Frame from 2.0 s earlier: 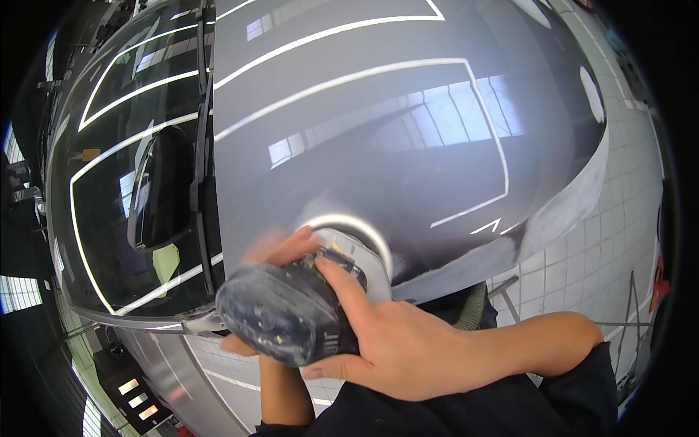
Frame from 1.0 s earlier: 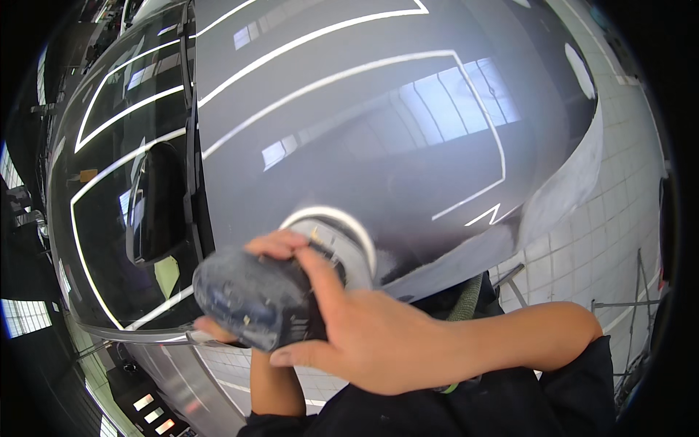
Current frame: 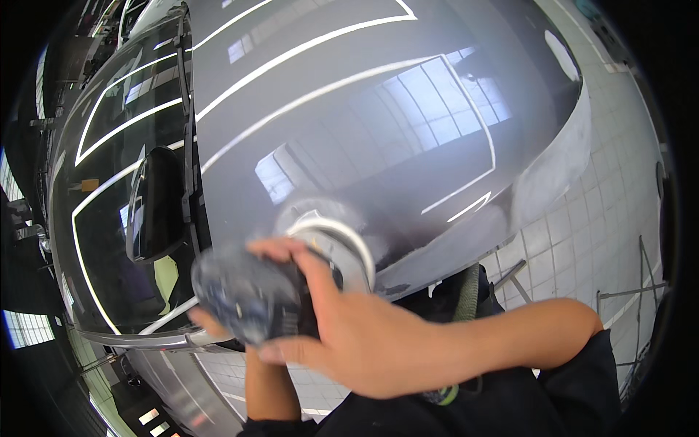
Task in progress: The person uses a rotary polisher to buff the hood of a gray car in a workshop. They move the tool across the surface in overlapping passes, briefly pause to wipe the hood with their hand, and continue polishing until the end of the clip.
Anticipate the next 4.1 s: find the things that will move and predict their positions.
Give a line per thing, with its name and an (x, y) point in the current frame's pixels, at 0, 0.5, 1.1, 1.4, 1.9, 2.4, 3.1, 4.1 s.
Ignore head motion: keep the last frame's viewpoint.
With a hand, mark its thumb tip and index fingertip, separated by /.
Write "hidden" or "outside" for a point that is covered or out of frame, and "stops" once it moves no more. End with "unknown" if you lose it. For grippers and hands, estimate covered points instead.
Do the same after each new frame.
black rotary polisher with white pad: (284, 284) (316, 321) (299, 309) (321, 332) (320, 316) (306, 306) (308, 239) (238, 236)
green ribbed hose: (467, 297) (473, 308) (459, 312) (466, 320) (468, 317) (477, 301) (479, 274) hidden
left hand: (175, 331)/(272, 251) (216, 381)/(307, 293) (207, 375)/(295, 287) (228, 388)/(323, 304) (235, 382)/(322, 289) (205, 354)/(284, 273) (212, 290)/(327, 218) (177, 287)/(235, 202)
right hand: (278, 342)/(301, 261) (317, 387)/(335, 287) (308, 387)/(328, 277) (336, 394)/(348, 286) (337, 387)/(353, 279) (316, 370)/(326, 263) (331, 338)/(355, 211) (251, 296)/(276, 206)

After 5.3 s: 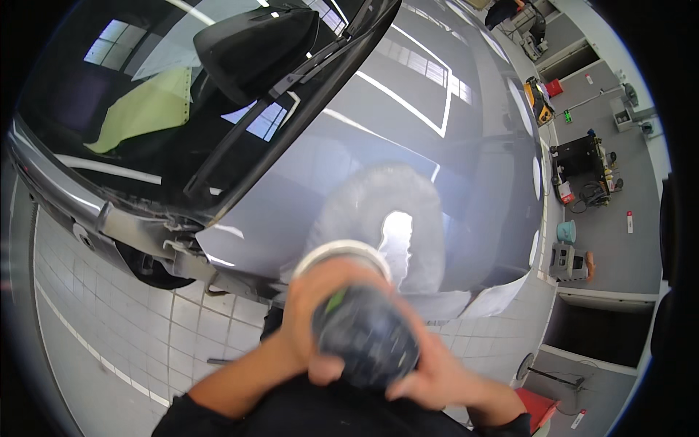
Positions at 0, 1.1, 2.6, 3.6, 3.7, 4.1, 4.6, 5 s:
black rotary polisher with white pad: (356, 317) (453, 234) (462, 228) (503, 290) (502, 281) (509, 256) (516, 273) (512, 295)
green ribbed hose: hidden (406, 343) hidden (488, 345) (497, 336) (498, 312) (492, 326) (485, 348)
left hand: (358, 349)/(383, 286) (479, 214)/(447, 225) (485, 252)/(462, 213) (527, 322)/(520, 280) (529, 303)/(517, 266) (539, 279)/(519, 243) (539, 287)/(522, 255) (536, 309)/(522, 279)
right hand: (381, 378)/(394, 291) (489, 274)/(442, 286) (452, 310)/(459, 237) (492, 331)/(497, 309) (498, 319)/(499, 292) (511, 302)/(507, 280) (509, 309)/(508, 289) (506, 337)/(505, 322)

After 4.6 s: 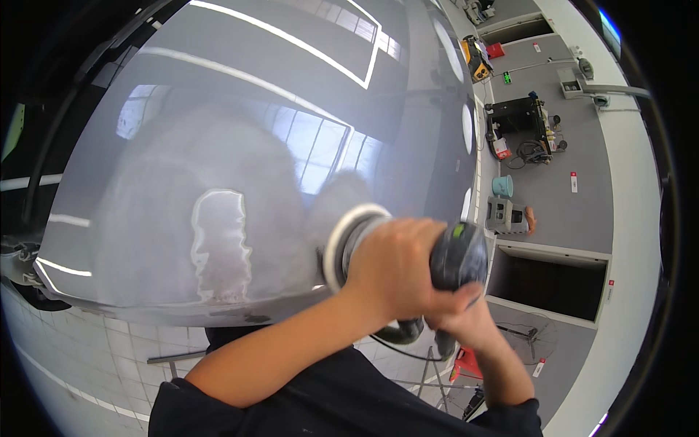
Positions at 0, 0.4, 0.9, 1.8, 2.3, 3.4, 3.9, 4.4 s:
black rotary polisher with white pad: (431, 260) (429, 287) (468, 363) (436, 328) (454, 313) (464, 315) (470, 308) (469, 283)
green ribbed hose: (398, 334) (394, 358) (395, 388) (379, 350) (377, 344) (406, 348) (417, 342) (415, 338)
left hand: (468, 285)/(440, 235) (464, 312)/(442, 267) (422, 364)/(418, 341) (358, 292)/(353, 270) (290, 236)/(238, 194) (359, 191)/(312, 135) (238, 80)/(167, 57) (415, 277)/(416, 249)
right hand: (424, 309)/(423, 278) (425, 339)/(424, 318) (474, 361)/(469, 365) (440, 332)/(437, 334) (454, 319)/(450, 320) (468, 322)/(462, 323) (471, 317)/(465, 317) (466, 298)/(462, 296)

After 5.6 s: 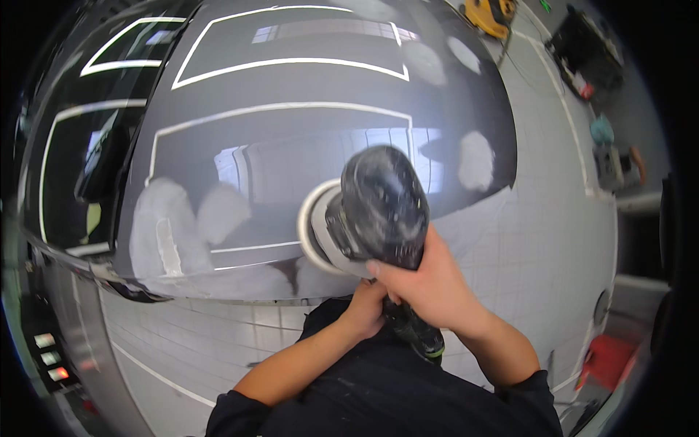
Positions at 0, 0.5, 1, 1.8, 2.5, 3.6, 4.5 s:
black rotary polisher with white pad: (366, 216) (331, 176) (337, 169) (338, 180) (377, 80) (353, 93) (368, 111)
green ribbed hose: (391, 317) (373, 301) (360, 293) (367, 300) (456, 247) (453, 233) (471, 248)
left hand: (397, 281)/(394, 286) (386, 242)/(385, 250) (379, 243)/(381, 250) (383, 250)/(383, 260) (450, 330)/(455, 304) (453, 288)/(449, 265) (456, 317)/(456, 284)
right hand: (375, 266)/(389, 223) (325, 213)/(347, 197) (332, 214)/(346, 210) (332, 218)/(352, 212) (392, 100)/(401, 86) (374, 117)/(373, 108) (391, 125)/(396, 112)

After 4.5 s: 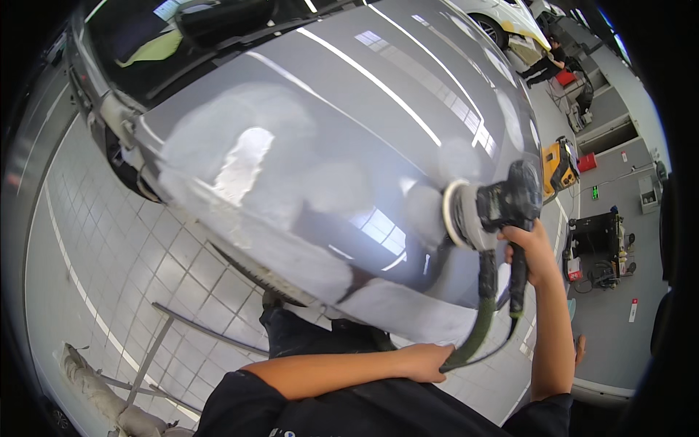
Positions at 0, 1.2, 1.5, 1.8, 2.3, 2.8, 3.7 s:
black rotary polisher with white pad: (497, 208) (290, 273) (244, 147) (296, 98) (228, 228) (192, 176) (270, 300)
green ribbed hose: (476, 333) (366, 302) (299, 277) (297, 297) (294, 325) (257, 304) hidden
left hand: (441, 377)/(447, 353) (227, 335)/(245, 247) (202, 98)/(270, 152) (276, 28)/(321, 106) (149, 208)/(251, 235) (118, 143)/(212, 170) (224, 341)/(273, 302)
right hand: (507, 230)/(509, 223) (276, 336)/(319, 281) (211, 200)/(277, 172) (269, 144)/(311, 142) (185, 281)/(253, 252) (161, 237)/(224, 202) (234, 331)/(284, 318)

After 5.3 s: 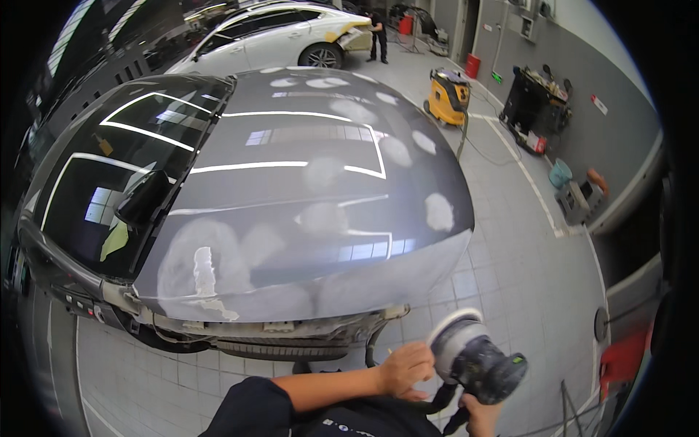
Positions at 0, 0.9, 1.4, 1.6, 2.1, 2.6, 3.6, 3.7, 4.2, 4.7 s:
black rotary polisher with white pad: (478, 361) (465, 168) (444, 103) (440, 105) (418, 99) (403, 90) (402, 94) (402, 94) (404, 93) (373, 81)
green ribbed hose: (435, 406) (544, 214) (497, 173) (490, 172) (467, 148) (454, 132) (447, 124) (447, 123) (449, 124) (438, 120)
left hand: (428, 397)/(425, 372) (482, 269)/(480, 266) (496, 225)/(489, 227) (494, 221)/(491, 223) (484, 184)/(479, 188) (481, 149)/(475, 155) (469, 135)/(465, 144) stops

